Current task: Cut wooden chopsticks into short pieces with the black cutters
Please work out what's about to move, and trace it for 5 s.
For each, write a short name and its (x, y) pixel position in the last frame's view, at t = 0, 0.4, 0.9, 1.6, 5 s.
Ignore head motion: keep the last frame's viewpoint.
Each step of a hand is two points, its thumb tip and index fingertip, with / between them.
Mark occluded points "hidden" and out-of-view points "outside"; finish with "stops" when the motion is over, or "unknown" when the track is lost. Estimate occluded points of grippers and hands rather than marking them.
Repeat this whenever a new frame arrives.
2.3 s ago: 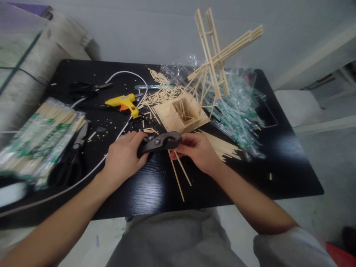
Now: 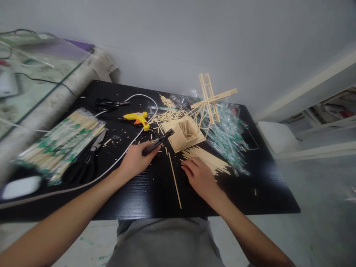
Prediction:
black cutters: (157, 142) (157, 141) (159, 143) (146, 130) (142, 130)
wooden chopstick: (194, 170) (203, 175) stops
wooden chopstick: (175, 180) (173, 169) (176, 168) (175, 167) (184, 175)
left hand: (158, 148)/(153, 155) (158, 147)/(153, 154) (160, 150)/(156, 156) (156, 140)/(151, 148) (155, 141)/(150, 144)
right hand: (183, 166)/(180, 166) (178, 175)/(174, 169) (182, 172)/(178, 170) (177, 170)/(176, 171) unknown

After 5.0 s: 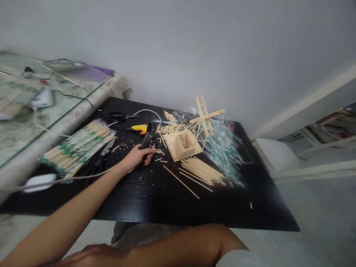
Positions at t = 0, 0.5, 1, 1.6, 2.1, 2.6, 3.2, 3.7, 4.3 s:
black cutters: (147, 139) (147, 140) (152, 144) (162, 155) (165, 159) (165, 159) (165, 160) stops
wooden chopstick: (181, 182) (181, 182) (168, 176) (178, 154) (180, 157) hidden hidden hidden (181, 163)
left hand: (157, 149)/(153, 152) (158, 150)/(152, 152) (156, 152)/(152, 156) (155, 161)/(157, 154) (156, 164)/(158, 160) (157, 165)/(159, 160) (158, 165)/(159, 161) (155, 165)/(154, 167) (154, 166)/(157, 165)

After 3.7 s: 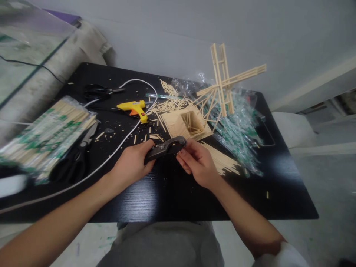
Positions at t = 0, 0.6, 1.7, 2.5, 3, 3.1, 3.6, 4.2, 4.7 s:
black cutters: (165, 148) (164, 151) (165, 154) (164, 154) (164, 153) (164, 153) (159, 146) (154, 140) (152, 140)
wooden chopstick: hidden (185, 157) (188, 166) (188, 169) (189, 170) (189, 170) (190, 171) (191, 173) (166, 187)
left hand: (152, 155)/(151, 157) (151, 157)/(154, 155) (151, 159)/(159, 155) (150, 159)/(159, 155) (150, 159)/(151, 161) (150, 159)/(150, 162) (159, 158)/(152, 164) (160, 157)/(154, 167) (162, 157)/(154, 164)
right hand: (179, 149)/(180, 153) (177, 154)/(178, 160) (179, 156)/(173, 165) (179, 156)/(172, 167) (179, 154)/(175, 167) (179, 154)/(175, 166) (179, 150)/(175, 163) (181, 149)/(175, 145) (179, 153)/(184, 152)

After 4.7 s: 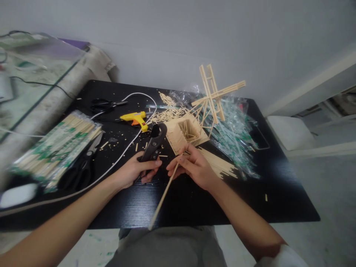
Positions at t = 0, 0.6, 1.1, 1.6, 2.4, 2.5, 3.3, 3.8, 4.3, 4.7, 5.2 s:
black cutters: (152, 147) (149, 145) (126, 130) (131, 126) (157, 145) (157, 145) (152, 147) (153, 147) (154, 148) (153, 150) (143, 159)
wooden chopstick: hidden (200, 176) (200, 176) (184, 167) (170, 161) (169, 161) (168, 160) (168, 162) stops
wooden chopstick: (166, 190) (187, 169) (172, 169) stops
left hand: (162, 163)/(155, 170) (164, 165)/(161, 161) (152, 146)/(147, 141) (159, 147)/(153, 139) (170, 162)/(166, 155) (170, 163)/(166, 157) (169, 165)/(166, 161) (169, 164)/(164, 159) (168, 165)/(164, 160) (169, 165)/(164, 160) (127, 168)/(130, 152)
right hand: (177, 158)/(182, 157) (213, 162)/(221, 168) (202, 179)/(198, 177) (188, 171)/(182, 173) (164, 167)/(163, 166) (164, 167)/(163, 167) (164, 170)/(162, 172) (162, 169)/(162, 168) (163, 169)/(159, 167) (164, 169)/(160, 168) (162, 170)/(163, 172)

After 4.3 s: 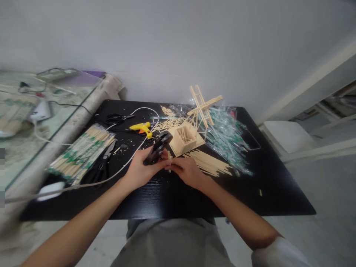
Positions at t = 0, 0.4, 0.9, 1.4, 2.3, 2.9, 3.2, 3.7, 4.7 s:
black cutters: (157, 148) (157, 150) (149, 158) (158, 159) (158, 160) (155, 148) (159, 153) (163, 158) (163, 160)
wooden chopstick: (169, 160) (169, 160) (169, 161) (168, 160) (168, 161) (170, 157) (173, 165) (174, 168) (174, 173)
left hand: (169, 161)/(166, 158) (170, 161)/(166, 158) (137, 165)/(139, 153) (144, 167)/(147, 153) (132, 166)/(141, 160) (155, 151)/(151, 152) (161, 159)/(154, 161) (162, 161)/(155, 165) (161, 164)/(156, 168)
right hand: (166, 167)/(163, 166) (166, 167)/(163, 167) (165, 168)/(166, 170) (165, 167)/(167, 170) (165, 167)/(167, 169) (181, 171)/(179, 167) (180, 165)/(178, 167) (168, 165)/(172, 165) (170, 168)/(172, 171)

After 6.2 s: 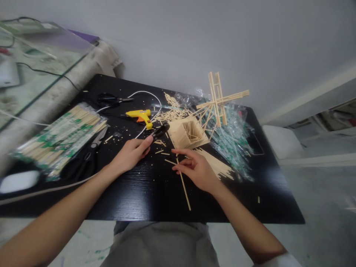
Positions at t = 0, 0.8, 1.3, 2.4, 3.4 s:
black cutters: (156, 134) (161, 147) (165, 153) (164, 154) (152, 133)
wooden chopstick: (183, 182) (177, 173) (180, 179) (181, 180) (206, 177)
left hand: (152, 138)/(145, 156) (159, 152)/(152, 152) (165, 159)/(152, 148) (163, 160)/(150, 152) (148, 137)/(147, 155)
right hand: (174, 165)/(172, 151) (176, 160)/(174, 155) (176, 161)/(177, 157) (176, 162)/(178, 159) (180, 167)/(175, 169)

